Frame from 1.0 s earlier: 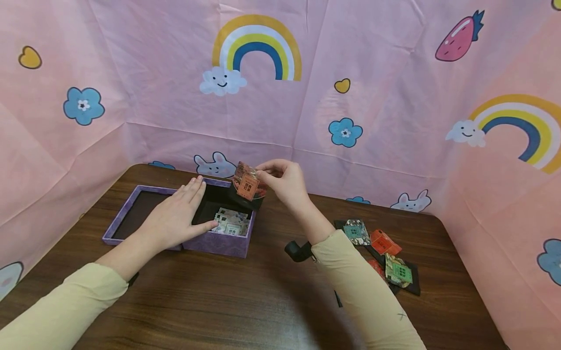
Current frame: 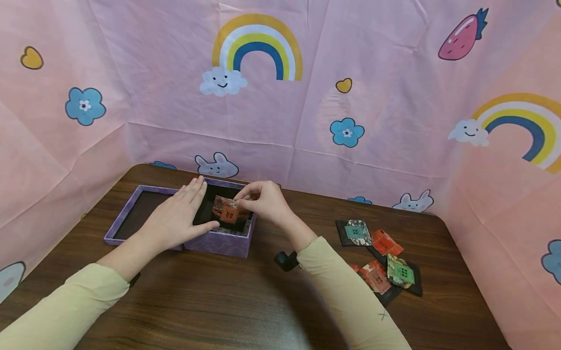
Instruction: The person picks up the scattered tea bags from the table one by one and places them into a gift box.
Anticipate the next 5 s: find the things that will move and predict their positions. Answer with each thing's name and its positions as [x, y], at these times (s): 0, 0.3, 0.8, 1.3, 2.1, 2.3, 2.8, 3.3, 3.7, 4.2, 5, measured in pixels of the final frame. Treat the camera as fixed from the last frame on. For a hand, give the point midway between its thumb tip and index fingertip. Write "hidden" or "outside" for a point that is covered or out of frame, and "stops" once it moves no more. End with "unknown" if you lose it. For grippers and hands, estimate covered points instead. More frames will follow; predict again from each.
brown-orange tea bag: [228, 213] [229, 218] [230, 219] [231, 219] [232, 226] stops
right hand: [227, 202] [226, 206] [227, 208] [228, 207] [242, 195] [258, 193] [299, 192] [335, 195] [353, 204] [361, 218] [356, 229]

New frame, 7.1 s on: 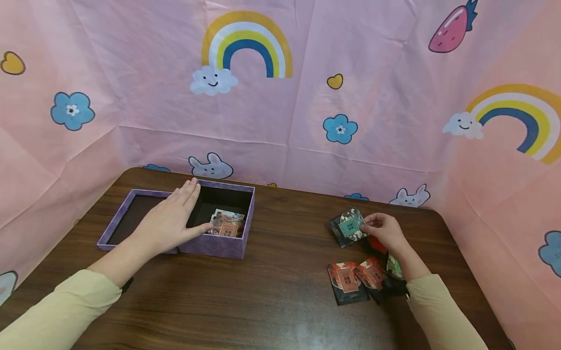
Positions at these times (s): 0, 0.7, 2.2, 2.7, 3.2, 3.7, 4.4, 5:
teal tea bag: [348, 227] [338, 211] [255, 182] [232, 189] [224, 206] [225, 213] [225, 218] [227, 220]
right hand: [353, 226] [339, 200] [258, 168] [234, 174] [223, 193] [222, 201] [222, 204] [224, 199]

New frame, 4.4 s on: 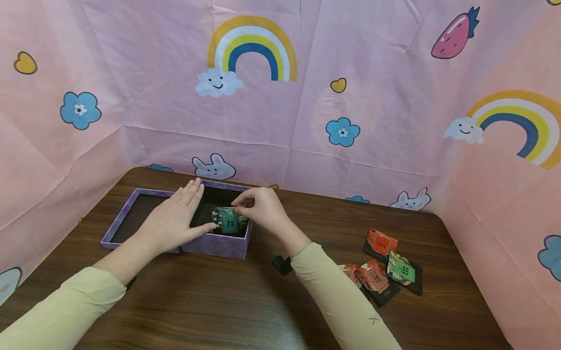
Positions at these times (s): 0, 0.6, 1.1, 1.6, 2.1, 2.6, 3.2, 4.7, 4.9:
red tea bag with salmon label: [347, 287] [347, 287] [347, 287] [347, 287] [347, 287] [347, 287] [347, 284] [339, 268] [337, 263]
right hand: [225, 208] [228, 203] [249, 203] [287, 213] [318, 232] [330, 252] [333, 269] [326, 262] [327, 251]

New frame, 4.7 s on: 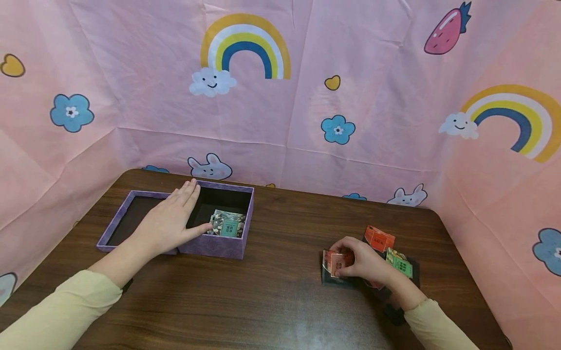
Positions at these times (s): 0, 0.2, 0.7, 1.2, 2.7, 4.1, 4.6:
red tea bag with salmon label: [336, 266] [334, 261] [326, 243] [308, 221] [230, 196] [225, 222] [226, 224]
right hand: [324, 261] [325, 250] [317, 230] [296, 207] [220, 179] [213, 210] [216, 207]

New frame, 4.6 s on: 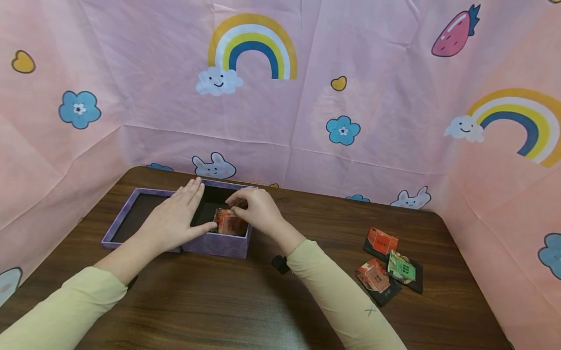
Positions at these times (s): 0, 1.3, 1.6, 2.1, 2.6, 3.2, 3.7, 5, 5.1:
bright orange-red tea bag: [381, 244] [381, 244] [381, 244] [381, 244] [381, 244] [381, 244] [381, 244] [380, 230] [380, 228]
right hand: [221, 206] [304, 192] [327, 196] [361, 206] [378, 220] [385, 233] [381, 235] [377, 225] [377, 221]

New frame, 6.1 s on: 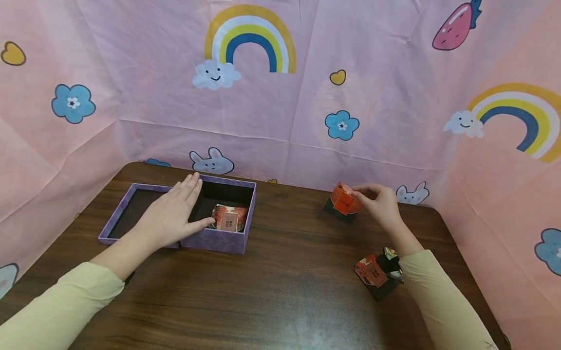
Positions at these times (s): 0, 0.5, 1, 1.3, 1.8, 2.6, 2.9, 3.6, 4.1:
bright orange-red tea bag: [343, 202] [311, 193] [287, 185] [271, 181] [240, 184] [228, 206] [228, 211] [227, 216] [228, 216]
right hand: [344, 191] [312, 181] [289, 172] [273, 167] [242, 170] [227, 194] [227, 198] [226, 202] [230, 197]

